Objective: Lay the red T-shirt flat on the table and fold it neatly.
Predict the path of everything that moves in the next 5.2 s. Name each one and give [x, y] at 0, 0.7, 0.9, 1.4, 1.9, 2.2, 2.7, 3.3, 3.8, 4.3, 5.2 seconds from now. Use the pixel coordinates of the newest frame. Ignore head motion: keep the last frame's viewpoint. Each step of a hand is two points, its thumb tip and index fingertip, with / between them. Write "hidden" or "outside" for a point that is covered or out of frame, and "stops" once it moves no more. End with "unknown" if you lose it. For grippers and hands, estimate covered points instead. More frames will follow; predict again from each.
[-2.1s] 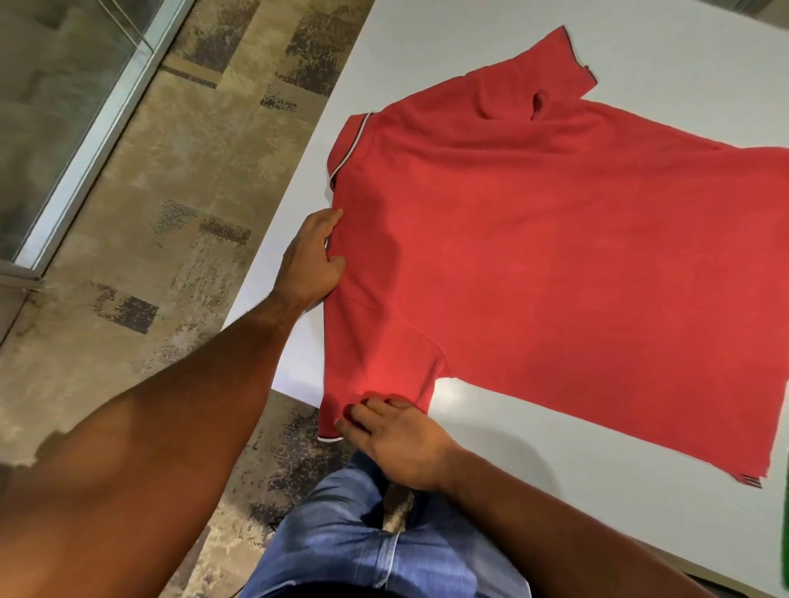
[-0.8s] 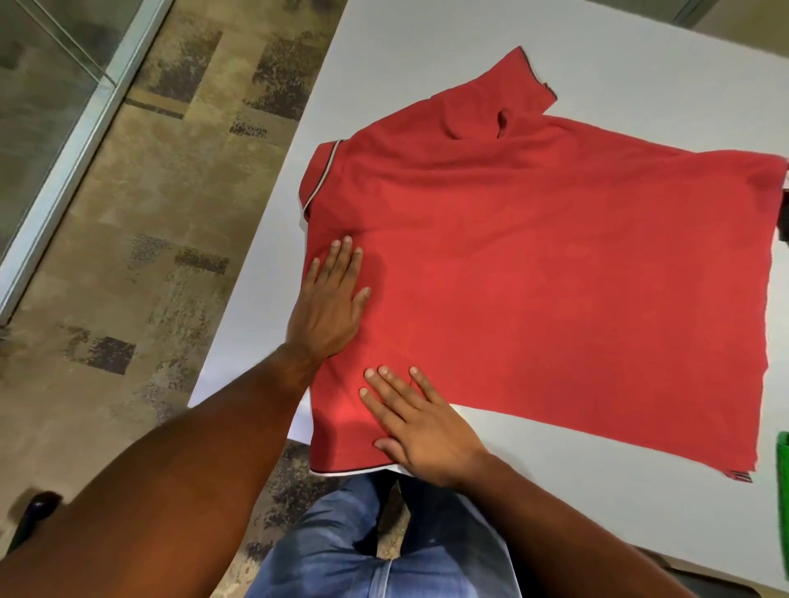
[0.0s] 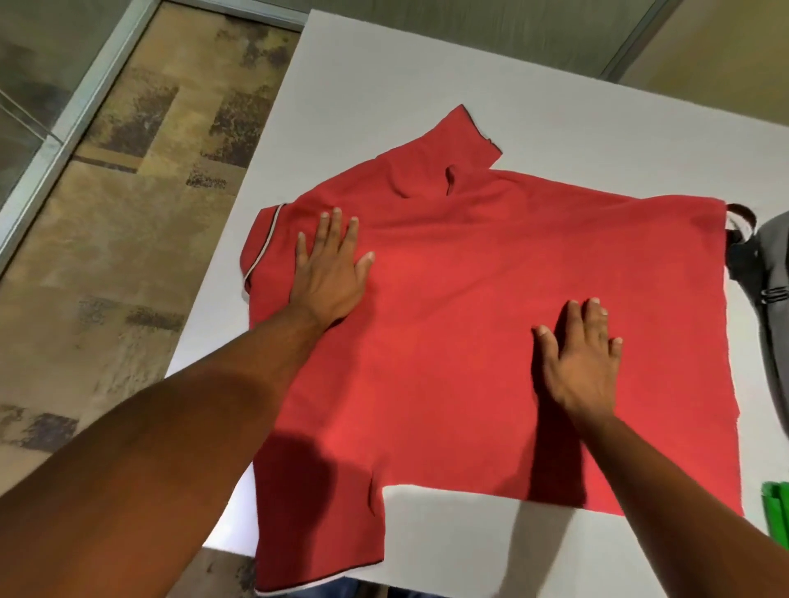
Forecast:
red polo T-shirt: [481, 335] [471, 310] [468, 305] [449, 269] [484, 263] [498, 256] [500, 252] [502, 248] [502, 249] [497, 249] [488, 263]
left hand: [366, 254]/[350, 219] [355, 218]/[339, 185] [413, 193]/[404, 168] [454, 142]/[450, 115] [539, 161]/[537, 160] [541, 152]/[536, 158] [547, 147]/[546, 150] [545, 142]/[541, 147] [550, 148]/[542, 152] [526, 144]/[506, 147] [505, 171]/[509, 153]
right hand: [545, 328]/[576, 307] [575, 262]/[605, 246] [615, 232]/[645, 221] [636, 244]/[667, 232] [697, 208]/[713, 218] [702, 209]/[700, 214] [708, 197]/[712, 200] [735, 201]/[730, 199] [703, 195]/[720, 199] [712, 209]/[712, 199] [717, 239]/[728, 246]

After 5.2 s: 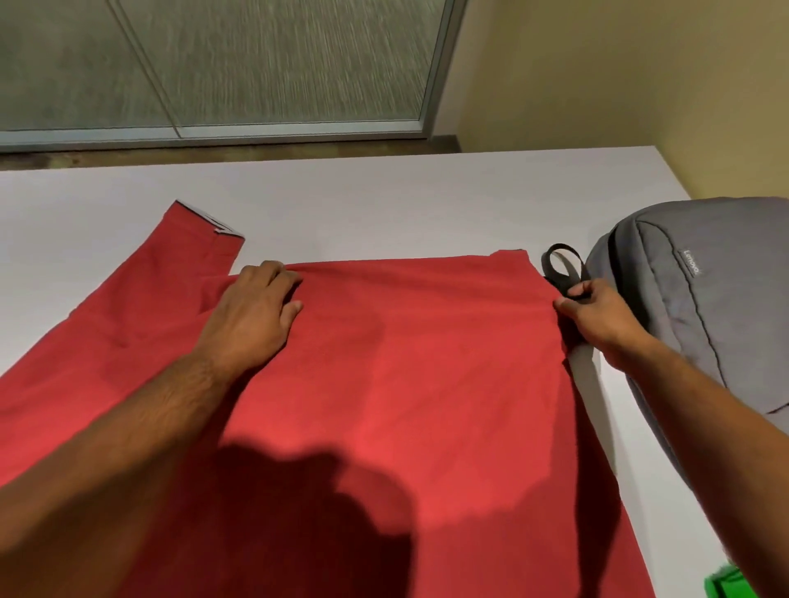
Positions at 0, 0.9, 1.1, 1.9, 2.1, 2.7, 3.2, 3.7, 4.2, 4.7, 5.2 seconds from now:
red polo T-shirt: [314, 425] [294, 469] [292, 474] [283, 487] [273, 497] [270, 494] [264, 499] [264, 491] [263, 488] [267, 506] [274, 513]
left hand: [296, 303]/[295, 278] [341, 462]/[336, 463] [337, 467]/[335, 474] [343, 543]/[343, 530] [355, 586]/[351, 566] outside outside outside outside outside outside
right hand: [549, 299]/[563, 301] [559, 389]/[583, 388] [581, 398]/[590, 384] [610, 460]/[635, 476] [604, 509]/[624, 505] outside/[646, 590] outside outside outside outside outside/[438, 573]

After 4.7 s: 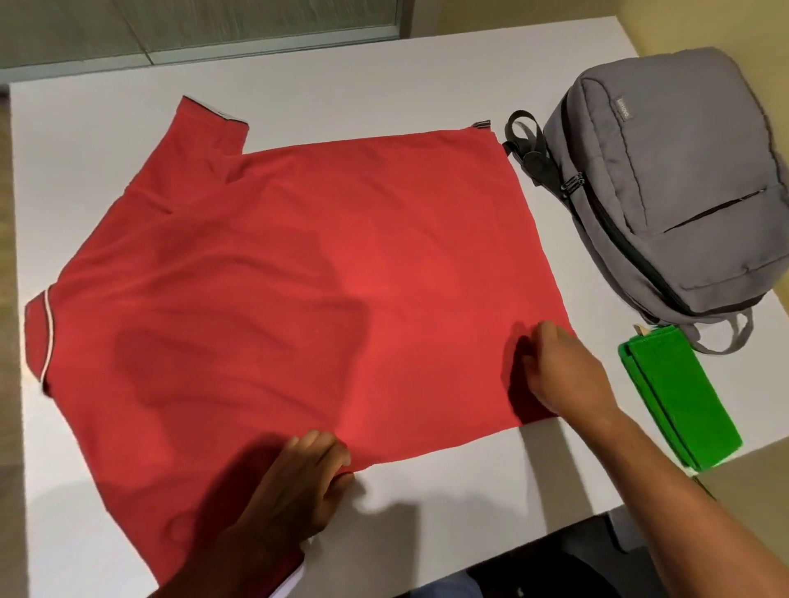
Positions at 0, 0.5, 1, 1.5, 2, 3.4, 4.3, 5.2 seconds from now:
red polo T-shirt: [302, 308] [300, 317] [295, 320] [298, 308] [291, 281] [281, 264] [274, 275] [263, 301]
left hand: [352, 471]/[341, 472] [286, 519]/[289, 508] [289, 404]/[282, 412] [282, 298]/[277, 279] [180, 214]/[183, 211] [217, 195]/[186, 169] [130, 223]/[90, 202] [148, 328]/[110, 303]
right hand: [533, 357]/[542, 349] [413, 387]/[427, 350] [362, 351]/[380, 308] [396, 273]/[416, 238] [360, 218]/[380, 203] [297, 176]/[319, 148] [299, 177]/[318, 150] [243, 303]/[253, 262]

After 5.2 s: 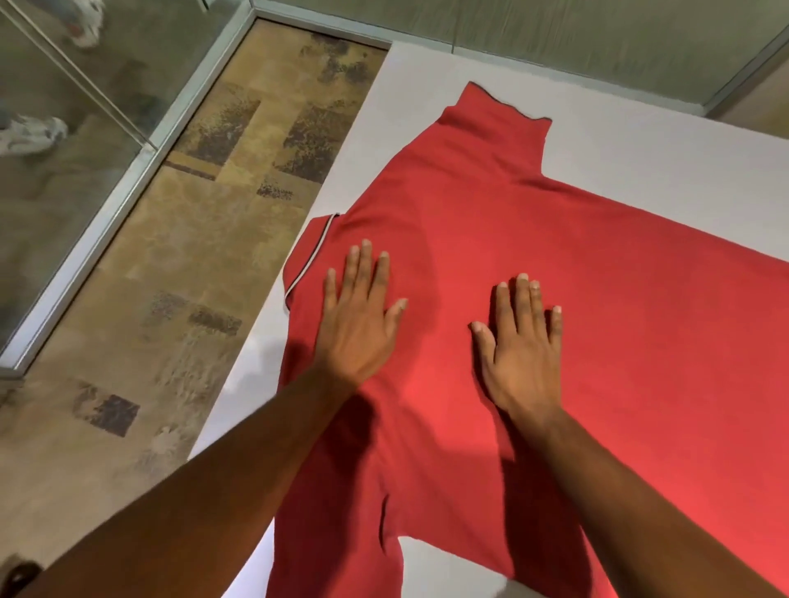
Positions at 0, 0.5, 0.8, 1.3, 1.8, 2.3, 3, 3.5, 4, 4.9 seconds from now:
red polo T-shirt: [542, 351] [544, 392] [544, 392] [544, 392] [544, 392] [544, 392] [544, 392] [609, 411] [583, 355] [571, 331]
left hand: [398, 297]/[378, 255] [342, 411]/[317, 361] [333, 418]/[306, 372] [360, 436]/[337, 387] [345, 400]/[319, 357] [355, 409]/[335, 363] [409, 546]/[411, 530] [431, 508]/[438, 515] [441, 373]/[457, 387] [459, 340]/[472, 341]
right hand: [481, 323]/[508, 288] [405, 423]/[435, 369] [402, 454]/[435, 396] [399, 495]/[419, 435] [449, 476]/[470, 424] [543, 510]/[565, 461] outside outside outside outside

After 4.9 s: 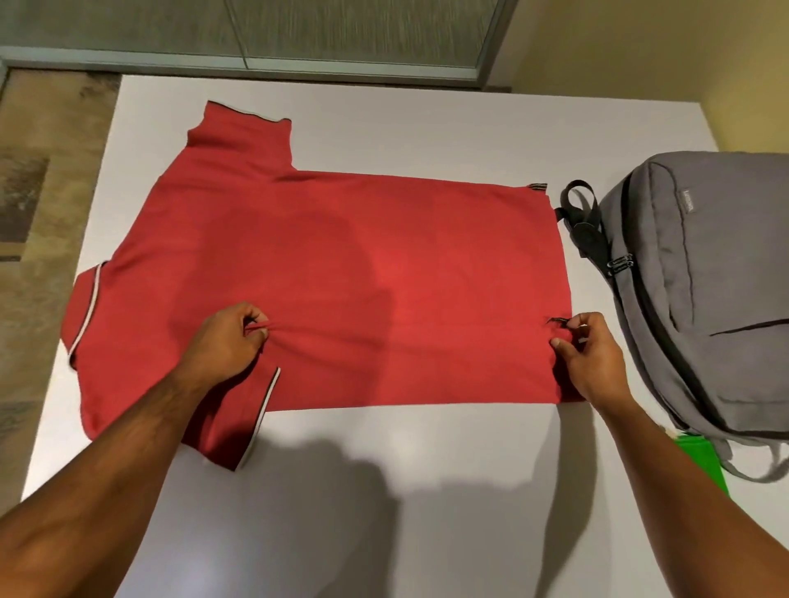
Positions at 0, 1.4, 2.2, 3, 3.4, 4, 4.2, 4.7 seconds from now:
red polo T-shirt: [327, 293] [327, 289] [309, 298] [282, 303] [290, 300] [297, 292] [294, 290] [261, 294]
left hand: [260, 334]/[266, 331] [264, 310]/[264, 306] [127, 406]/[140, 381] [96, 377]/[107, 368] [90, 366]/[97, 363] [176, 351]/[179, 337] [188, 355]/[184, 338] [104, 310]/[153, 312]
right hand: [554, 340]/[568, 330] [568, 326]/[574, 319] [291, 395]/[251, 377] [233, 258]/[237, 278] [242, 233]/[249, 245] [235, 258]/[239, 241] [230, 244]/[229, 234] [169, 315]/[177, 316]

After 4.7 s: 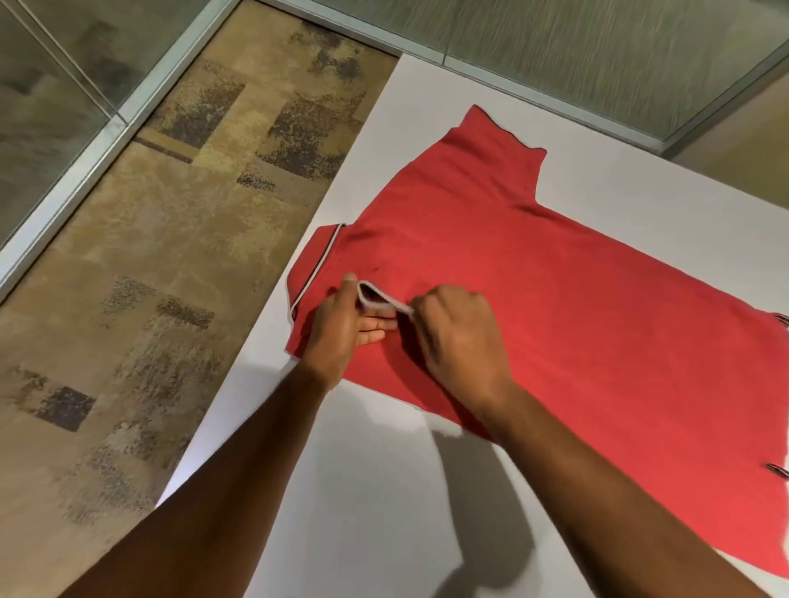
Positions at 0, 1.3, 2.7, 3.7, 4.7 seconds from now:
left hand: [350, 278]/[381, 295] [353, 314]/[370, 297] [409, 339]/[411, 299] [416, 319]/[400, 275] [404, 324]/[399, 281]
right hand: [417, 313]/[421, 316] [479, 368]/[481, 361] [420, 360]/[438, 322] [431, 349]/[454, 316] [441, 358]/[467, 319]

